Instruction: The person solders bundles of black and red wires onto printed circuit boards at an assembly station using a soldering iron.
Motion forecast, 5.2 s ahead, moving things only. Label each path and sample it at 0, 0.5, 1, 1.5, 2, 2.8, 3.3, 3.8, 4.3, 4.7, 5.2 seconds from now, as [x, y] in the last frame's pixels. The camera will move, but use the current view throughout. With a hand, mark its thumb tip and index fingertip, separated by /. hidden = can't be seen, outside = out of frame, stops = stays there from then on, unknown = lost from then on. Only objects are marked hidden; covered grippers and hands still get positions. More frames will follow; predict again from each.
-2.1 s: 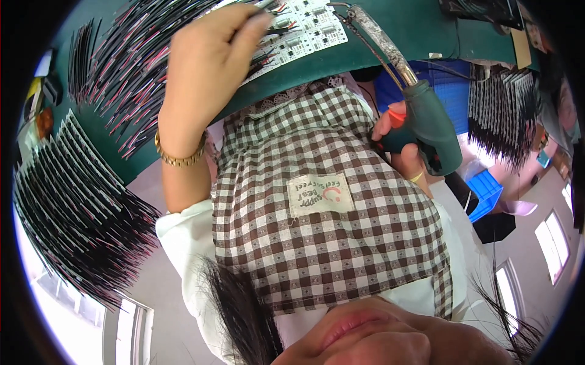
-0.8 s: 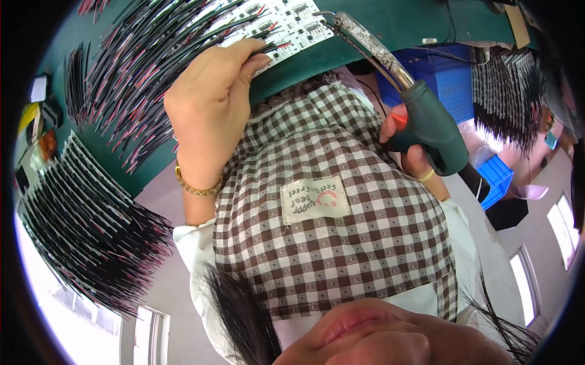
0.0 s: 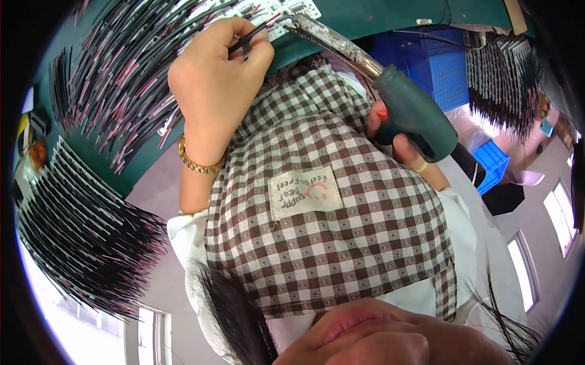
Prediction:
black cable with red lead: [244, 40] [243, 42] [243, 35] [254, 47] [240, 35] [239, 46] [211, 110] stops
handful of black cables: [63, 87] [63, 87] [63, 87] [63, 87] [63, 87] [63, 87] [63, 87] [63, 87] [54, 91] [54, 98] hidden
left hand: [257, 36]/[244, 28] [254, 39]/[238, 32] [255, 35]/[239, 25] [248, 45]/[241, 36] [253, 35]/[241, 28] [233, 53]/[223, 45] [91, 232]/[75, 240] unknown
right hand: [393, 143]/[377, 101] [381, 146]/[372, 107] [400, 144]/[377, 95] [386, 145]/[372, 111] [395, 145]/[370, 97] [395, 143]/[364, 85] unknown

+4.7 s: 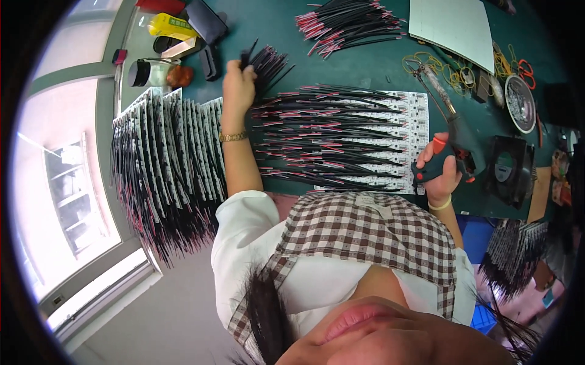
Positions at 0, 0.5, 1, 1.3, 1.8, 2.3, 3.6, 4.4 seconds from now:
green soldering gun: [459, 133] [473, 135] [485, 138] [495, 136] [467, 128] [459, 129] [455, 135] [470, 146]
handful of black cables: [250, 66] [282, 49] [308, 40] [378, 74] [383, 81] [383, 80] [384, 74] [370, 80]
left hand: [250, 67]/[245, 66] [318, 42]/[303, 34] [402, 54]/[401, 38] [424, 84]/[424, 80] [420, 79]/[415, 75] [418, 80]/[413, 76] [418, 85]/[414, 83] [416, 93]/[414, 88]
right hand: [451, 157]/[438, 135] [467, 158]/[451, 135] [483, 163]/[464, 140] [492, 158]/[478, 136] [462, 147]/[456, 136] [450, 149]/[448, 143] [445, 155]/[441, 149] [460, 165]/[457, 150]

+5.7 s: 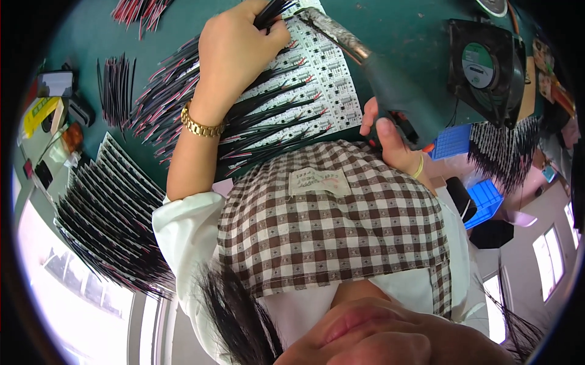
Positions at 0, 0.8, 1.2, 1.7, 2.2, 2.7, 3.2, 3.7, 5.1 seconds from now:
green soldering gun: [384, 78] [387, 85] [398, 89] [418, 96] [403, 104] [390, 103] [398, 114] [391, 113] [404, 144]
handful of black cables: [269, 13] [270, 12] [274, 17] [197, 32] [279, 34] [276, 37] [274, 38] [276, 38] [289, 75]
left hand: [279, 19]/[269, 22] [282, 21]/[273, 18] [283, 23]/[273, 18] [220, 23]/[218, 17] [297, 45]/[281, 42] [291, 48]/[279, 43] [296, 54]/[278, 48] [292, 51]/[279, 51] [306, 83]/[298, 73]
right hand: [372, 124]/[370, 104] [375, 129]/[370, 113] [381, 127]/[371, 113] [402, 137]/[392, 108] [384, 144]/[378, 135] [376, 143]/[373, 128] [382, 153]/[372, 143] [374, 152]/[367, 145] [385, 176]/[381, 154]

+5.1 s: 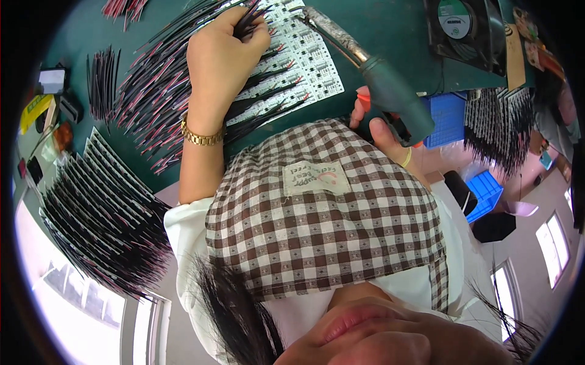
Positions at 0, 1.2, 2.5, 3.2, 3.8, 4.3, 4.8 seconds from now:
green soldering gun: [384, 82] [372, 85] [391, 79] [372, 76] [376, 80] [400, 87] [392, 87]
handful of black cables: [246, 22] [246, 30] [184, 13] [254, 37] [261, 40] [224, 33] [253, 33]
left hand: [264, 27]/[257, 21] [257, 34]/[247, 32] outside [235, 32]/[265, 16] [242, 31]/[268, 17] [228, 31]/outside [269, 30]/[258, 23]
right hand: [366, 122]/[358, 98] [360, 127]/[350, 98] [377, 117]/[364, 86] [355, 118]/[351, 106] [351, 124]/[351, 109] [378, 130]/[365, 90] [375, 128]/[358, 88]

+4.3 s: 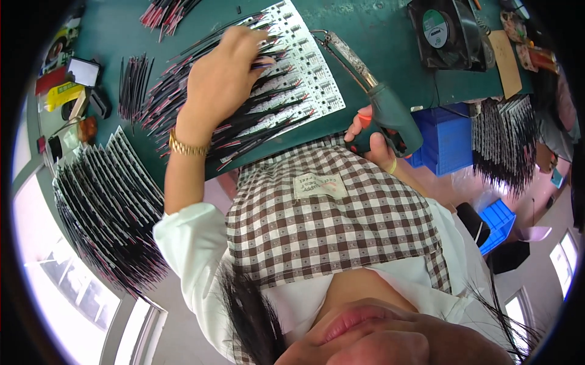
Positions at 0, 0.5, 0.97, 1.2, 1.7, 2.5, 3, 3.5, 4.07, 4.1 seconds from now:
green soldering gun: [387, 105] [382, 106] [390, 113] [382, 112] [371, 106] [379, 110] [373, 112] [376, 119] [392, 118] [392, 118]
handful of black cables: [258, 64] [277, 65] [274, 67] [279, 62] [281, 64] [282, 63] [280, 59] [287, 67] [264, 57] [262, 63]
left hand: [260, 63]/[263, 39] [289, 64]/[281, 57] [285, 63]/[279, 56] [289, 63]/[281, 61] [291, 64]/[283, 59] [289, 65]/[281, 64] [292, 65]/[284, 61] [294, 69]/[286, 64] [274, 62]/[272, 53] [278, 65]/[274, 55]
right hand: [370, 139]/[361, 109] [369, 138]/[357, 109] [377, 145]/[366, 115] [374, 141]/[366, 116] [366, 134]/[361, 113] [370, 141]/[359, 113] [361, 144]/[358, 121] [361, 151]/[359, 130] [376, 147]/[371, 121] [376, 146]/[371, 120]

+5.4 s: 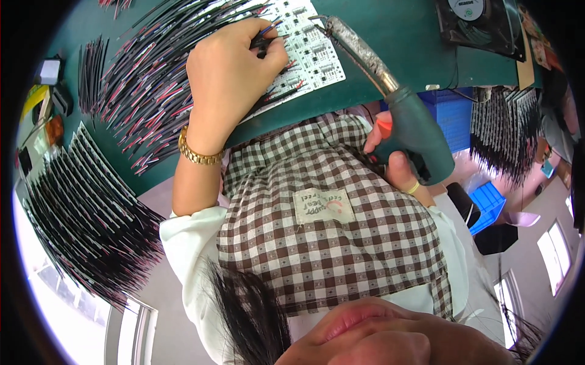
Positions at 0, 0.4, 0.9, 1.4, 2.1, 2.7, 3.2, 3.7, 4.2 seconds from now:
green soldering gun: [409, 115] [395, 110] [403, 117] [410, 109] [406, 119] [398, 114] [391, 114] [406, 111] [396, 114]
handful of black cables: [261, 40] [263, 39] [265, 40] [224, 33] [266, 48] [284, 49] [278, 56] [271, 54] [276, 58]
left hand: [275, 42]/[269, 35] [279, 42]/[271, 35] [277, 44]/[270, 33] [255, 28]/[240, 11] [282, 45]/[275, 36] [296, 46]/[291, 37] [286, 51]/[284, 44] [279, 51]/[276, 42] [285, 56]/[282, 46]
right hand: [389, 163]/[375, 110] [383, 159]/[367, 126] [380, 162]/[372, 119] [396, 155]/[377, 104] [381, 155]/[378, 139] [381, 156]/[378, 120] [380, 153]/[373, 133] [397, 159]/[377, 117] [385, 154]/[376, 139]

